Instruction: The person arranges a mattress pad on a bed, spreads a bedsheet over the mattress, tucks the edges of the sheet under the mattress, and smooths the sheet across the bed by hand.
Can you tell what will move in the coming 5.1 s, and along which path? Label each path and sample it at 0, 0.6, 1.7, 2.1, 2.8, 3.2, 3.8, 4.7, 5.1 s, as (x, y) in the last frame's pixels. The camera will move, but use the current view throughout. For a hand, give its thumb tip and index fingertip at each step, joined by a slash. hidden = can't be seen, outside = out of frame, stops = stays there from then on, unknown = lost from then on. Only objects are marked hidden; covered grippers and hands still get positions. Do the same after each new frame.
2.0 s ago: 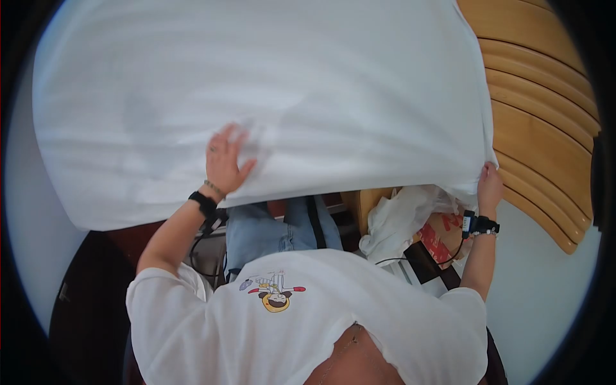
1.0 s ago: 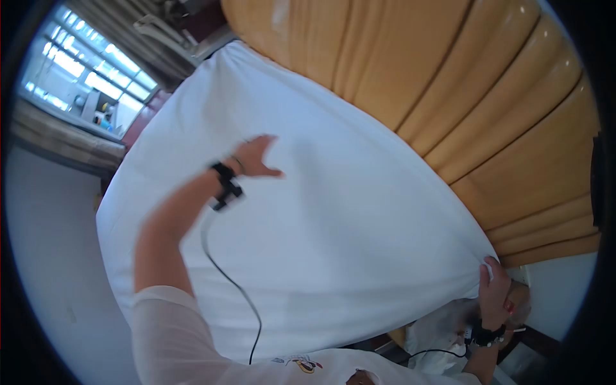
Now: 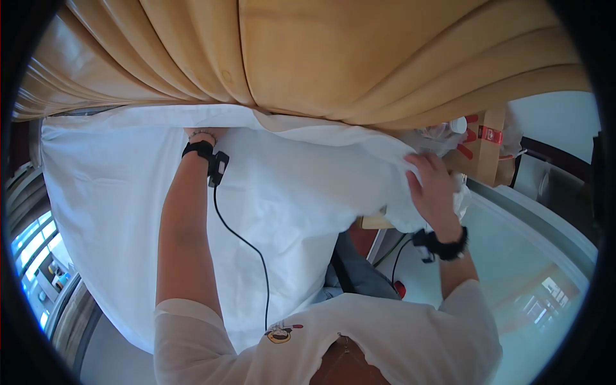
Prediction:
white bedsheet: (231, 212) (229, 206) (216, 209) (198, 214) (210, 214) (239, 216) (241, 233) (226, 270) (216, 231)
left hand: (229, 112)/(214, 103) (228, 120)/(220, 112) (226, 121)/(217, 115) (207, 134)/(205, 122) (209, 136)/(206, 127) (193, 173)/(202, 154) (171, 213)/(188, 200) (170, 244)/(183, 239) (180, 154)/(175, 137)
right hand: (412, 174)/(411, 157) (345, 142)/(351, 123) (351, 147)/(359, 140) (375, 219)/(381, 211) (406, 136)/(409, 137) (417, 140)/(420, 134) (431, 172)/(422, 168) (322, 232)/(311, 207) (380, 155)/(382, 147)

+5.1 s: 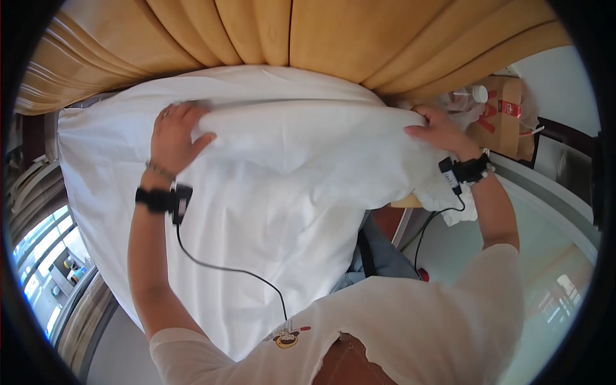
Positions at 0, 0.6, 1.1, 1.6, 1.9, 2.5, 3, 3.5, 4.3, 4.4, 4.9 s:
white bedsheet: (241, 207) (236, 198) (245, 189) (246, 183) (249, 197) (247, 218) (256, 221) (228, 207) (168, 205) (176, 195) (183, 163)
blue-grey checked mattress pad: hidden hidden hidden hidden hidden hidden (366, 200) (372, 211) (369, 218) stops
left hand: (206, 129)/(202, 112) (172, 127)/(166, 115) (197, 100)/(178, 93) (206, 82)/(189, 82) (262, 133)/(232, 114) (346, 229)/(330, 209) (358, 218)/(348, 201) (358, 230)/(359, 224) (194, 125)/(193, 123) (151, 100)/(153, 101) (143, 85)/(143, 90)
right hand: (406, 133)/(408, 126) (400, 126)/(396, 122) (388, 108)/(394, 98) (380, 104)/(388, 96) (393, 110)/(393, 102) (388, 117)/(383, 112) (390, 111)/(382, 112) (385, 128)/(392, 108) (292, 120)/(279, 98) stops

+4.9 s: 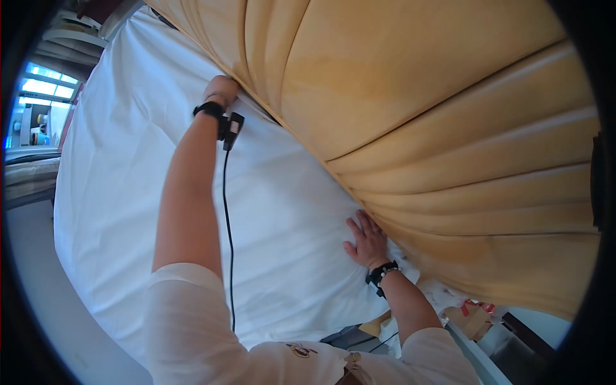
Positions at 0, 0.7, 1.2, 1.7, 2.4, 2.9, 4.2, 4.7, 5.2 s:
white bedsheet: (226, 202) (229, 207) (247, 213) (247, 248) (201, 276) (186, 289) (165, 321) (167, 337) (162, 355)
left hand: (235, 83)/(230, 85) (237, 110)/(242, 94) (248, 90)/(233, 80) (294, 138)/(282, 109) (283, 340)/(281, 322) (212, 363)/(224, 358) (231, 363)/(237, 356) (220, 382)/(221, 369) outside
right hand: (348, 241)/(350, 218) (347, 240)/(350, 219) (349, 238)/(352, 217) (342, 234)/(345, 209) (290, 184)/(277, 160) (310, 201)/(318, 188) (221, 384)/(223, 381) (231, 379)/(234, 377) outside

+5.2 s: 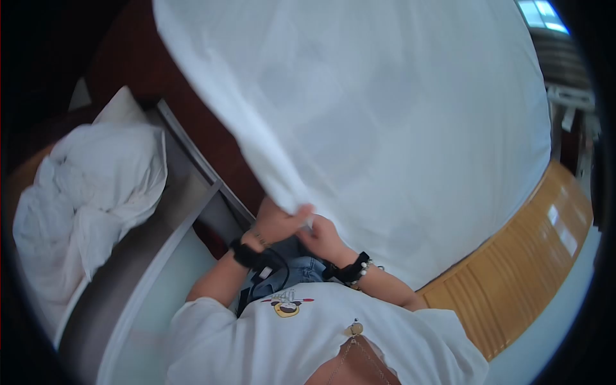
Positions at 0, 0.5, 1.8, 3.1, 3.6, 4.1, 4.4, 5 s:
white bedsheet: (375, 116) (381, 75) (347, 101) (329, 83) (322, 85) (326, 60) (338, 30) outside
left hand: (306, 209)/(307, 196) (285, 137)/(281, 143) (166, 189)/(173, 198) (186, 136)/(189, 142) (194, 139)/(195, 144) (210, 104)/(214, 109) (216, 100)/(218, 105) outside/(169, 1)
right hand: (296, 231)/(296, 218) (407, 208)/(398, 194) (291, 252)/(290, 250) (375, 49)/(378, 45) (257, 103)/(259, 86) (265, 146)/(254, 126) (270, 152)/(258, 132) (259, 128)/(258, 112)

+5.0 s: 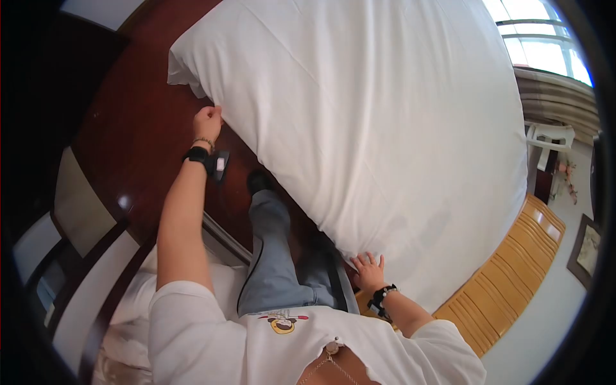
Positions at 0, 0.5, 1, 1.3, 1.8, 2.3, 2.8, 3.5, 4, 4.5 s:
white bedsheet: (375, 125) (373, 118) (435, 112) (500, 179) (523, 119) (524, 147) (521, 131) (516, 132) (500, 131) (517, 146)
left hand: (216, 103)/(217, 110) (189, 91)/(195, 103) (200, 71)/(200, 87) (262, 185)/(258, 200) outside/(332, 3) (478, 11)/(460, 6) (455, 6)/(445, 5) (480, 2)/(471, 1) outside outside
right hand: (358, 272)/(353, 257) (363, 246)/(364, 239) (377, 176)/(384, 156) (414, 162)/(452, 146) (352, 84)/(387, 72) (375, 76)/(398, 77) (430, 5)/(449, 21) (473, 30)/(470, 40) (512, 53)/(516, 61) outside

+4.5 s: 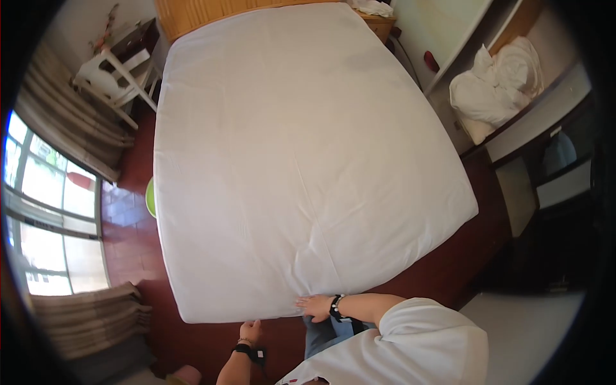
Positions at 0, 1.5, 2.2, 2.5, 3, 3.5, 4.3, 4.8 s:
white bedsheet: (298, 154) (307, 116) (309, 117) (308, 121) (306, 121) (303, 120) (323, 134) (349, 146)
left hand: (258, 318)/(260, 326) (298, 168)/(287, 154) (298, 168)/(286, 154) (297, 168)/(286, 154) (298, 167)/(285, 153) (291, 174)/(284, 158) (296, 165)/(287, 148) (299, 162)/(287, 147)
right hand: (314, 317)/(307, 313) (343, 96)/(347, 87) (339, 96)/(342, 87) (349, 94)/(352, 87) (268, 123)/(266, 112) (269, 123)/(268, 117) (433, 211)/(445, 209) (437, 226)/(449, 219)

